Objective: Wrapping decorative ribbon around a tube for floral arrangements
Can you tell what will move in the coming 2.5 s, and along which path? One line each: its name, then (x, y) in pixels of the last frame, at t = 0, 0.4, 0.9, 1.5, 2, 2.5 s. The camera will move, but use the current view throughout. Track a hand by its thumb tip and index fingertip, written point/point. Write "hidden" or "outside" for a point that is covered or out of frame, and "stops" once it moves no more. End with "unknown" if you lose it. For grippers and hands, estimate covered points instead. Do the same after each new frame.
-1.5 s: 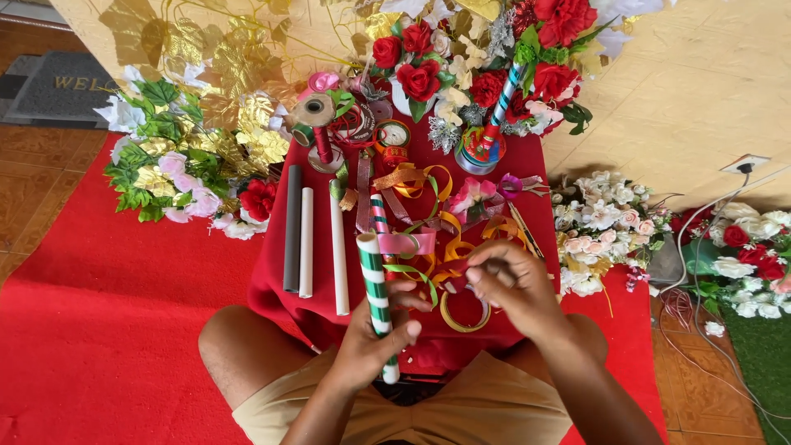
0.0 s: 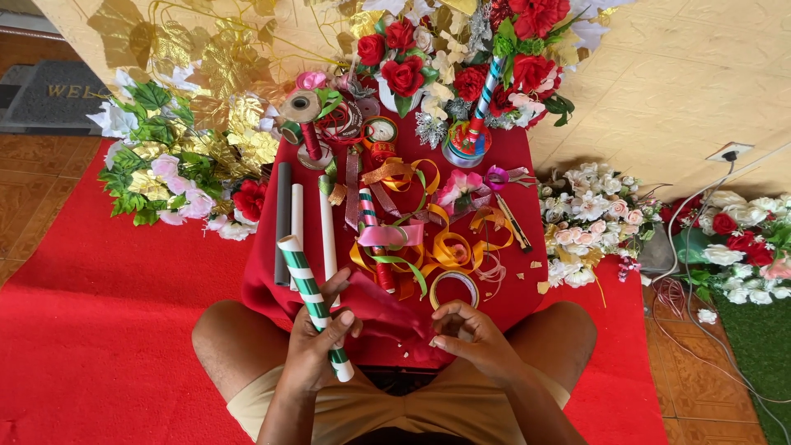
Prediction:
green and white striped tube: (314, 307) (261, 293) (266, 267) (282, 229) (349, 161) (332, 171)
dark red ribbon strip: (387, 309) (437, 224) (458, 176) (430, 192) hidden hidden
left hand: (351, 314)/(346, 275) (297, 298)/(290, 255) (288, 264)/(293, 248) (295, 218)/(303, 215) (365, 153)/(372, 156) (349, 165)/(352, 165)
right hand: (436, 340)/(433, 323) (502, 214)/(503, 202) (475, 157)/(481, 147) (441, 176)/(442, 169) (399, 226)/(393, 212) (426, 190)/(418, 181)

